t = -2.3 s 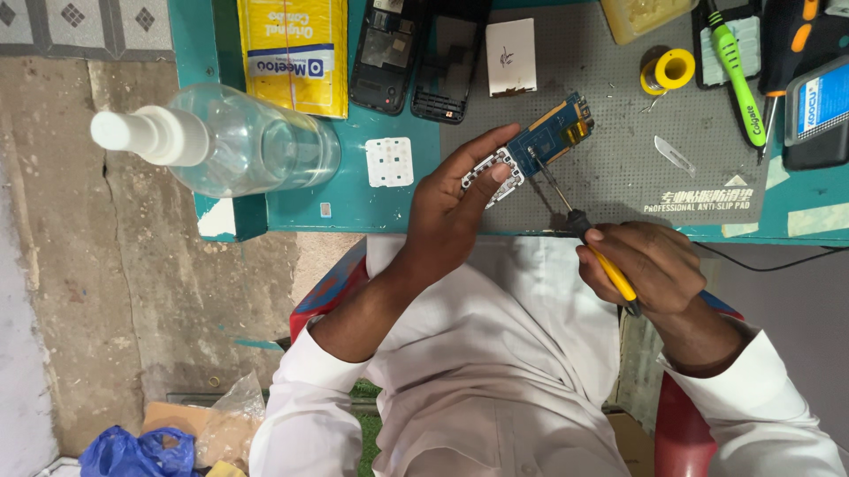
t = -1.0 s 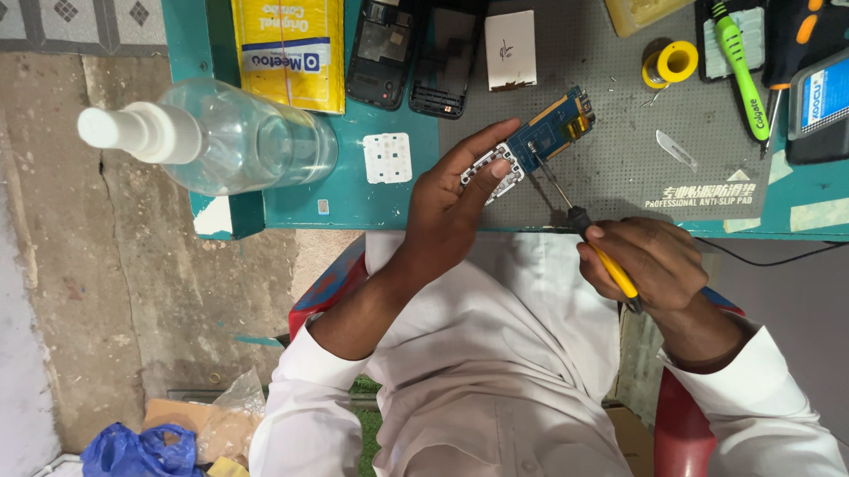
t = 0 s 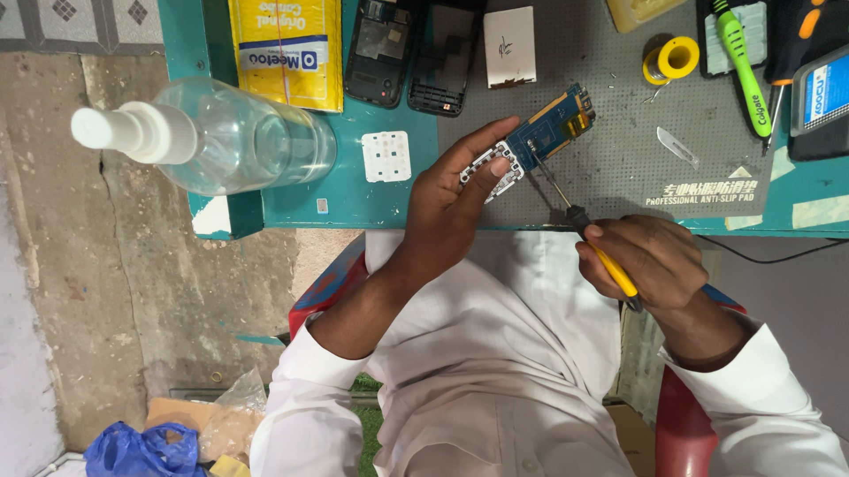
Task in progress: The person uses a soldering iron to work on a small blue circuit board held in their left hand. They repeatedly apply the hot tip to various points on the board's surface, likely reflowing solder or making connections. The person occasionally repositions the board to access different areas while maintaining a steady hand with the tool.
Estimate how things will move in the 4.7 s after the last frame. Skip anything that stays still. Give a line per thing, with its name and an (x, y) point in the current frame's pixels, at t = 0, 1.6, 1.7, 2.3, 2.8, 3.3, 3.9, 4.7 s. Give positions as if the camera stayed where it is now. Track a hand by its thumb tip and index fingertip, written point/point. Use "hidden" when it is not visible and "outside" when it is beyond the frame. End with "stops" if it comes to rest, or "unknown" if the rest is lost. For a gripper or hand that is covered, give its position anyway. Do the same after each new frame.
small blue circuit board: (528, 139) (526, 139) (526, 140) (526, 138) (526, 137) (555, 151) (528, 167) (526, 174)
yellow-handled soldering iron: (601, 253) (602, 251) (602, 251) (600, 253) (608, 255) (657, 240) (676, 228) (657, 233)
left hand: (503, 164)/(512, 123) (502, 164)/(511, 122) (502, 163)/(511, 122) (502, 163)/(511, 122) (502, 162)/(510, 120) (514, 181)/(537, 154) (518, 205)/(503, 141) (515, 203)/(498, 153)
right hand: (569, 229)/(586, 221) (571, 226)/(588, 220) (572, 225)/(588, 220) (567, 227)/(584, 223) (577, 229)/(594, 221) (642, 227)/(662, 217) (658, 225)/(684, 205) (640, 227)/(662, 210)

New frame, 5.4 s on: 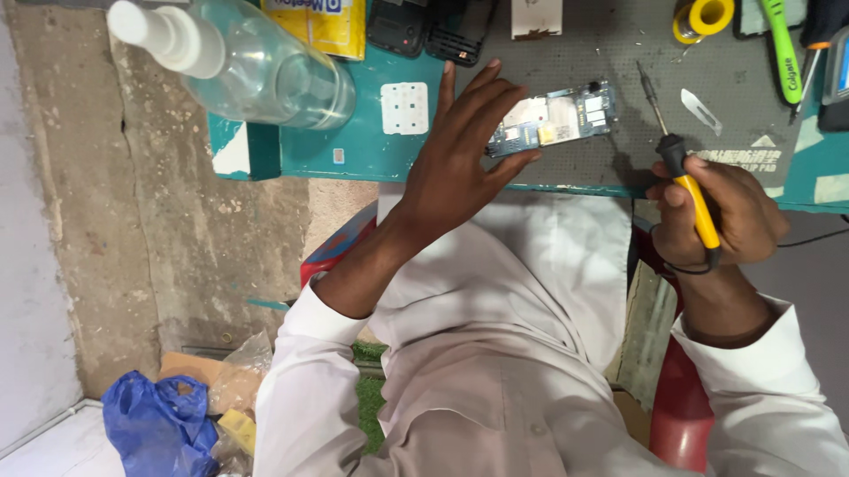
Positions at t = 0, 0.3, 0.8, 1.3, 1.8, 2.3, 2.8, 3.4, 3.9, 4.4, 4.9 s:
small blue circuit board: (547, 122) (550, 119) (550, 119) (554, 106) (557, 104) (558, 103) (562, 96) (591, 82) (585, 82) (576, 86) (556, 107)
yellow-handled soldering iron: (688, 184) (689, 186) (685, 186) (683, 181) (673, 181) (674, 180) (675, 179) (690, 166) (686, 157) (678, 161) (678, 181)
left hand: (534, 158)/(524, 92) (507, 164)/(491, 102) (502, 158)/(489, 104) (503, 155)/(487, 102) (504, 152)/(486, 100) (504, 153)/(486, 101) (529, 144)/(508, 86) (574, 125)/(572, 75) (571, 124)/(566, 80) (563, 133)/(572, 94) (542, 124)/(546, 87)
right hand: (671, 184)/(693, 157) (673, 187)/(696, 162) (669, 187)/(691, 163) (664, 179)/(689, 161) (652, 177)/(680, 157) (648, 179)/(680, 159) (645, 181)/(685, 158) (661, 164)/(702, 142) (664, 152)/(704, 135) (656, 157)/(692, 137) (658, 169)/(685, 159)

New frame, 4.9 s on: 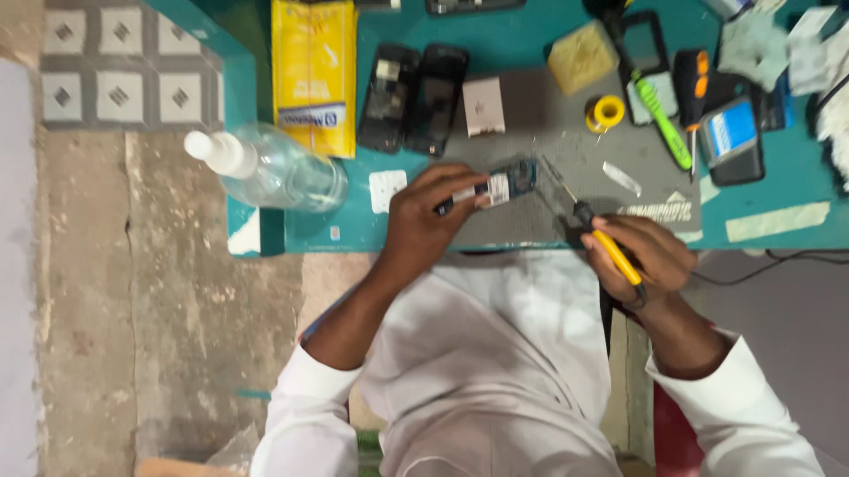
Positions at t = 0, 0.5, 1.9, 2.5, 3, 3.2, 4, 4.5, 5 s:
yellow-handled soldering iron: (601, 237) (601, 256) (593, 261) stops
right hand: (585, 228)/(602, 219) (584, 236)/(596, 237) (581, 241)/(588, 243) stops

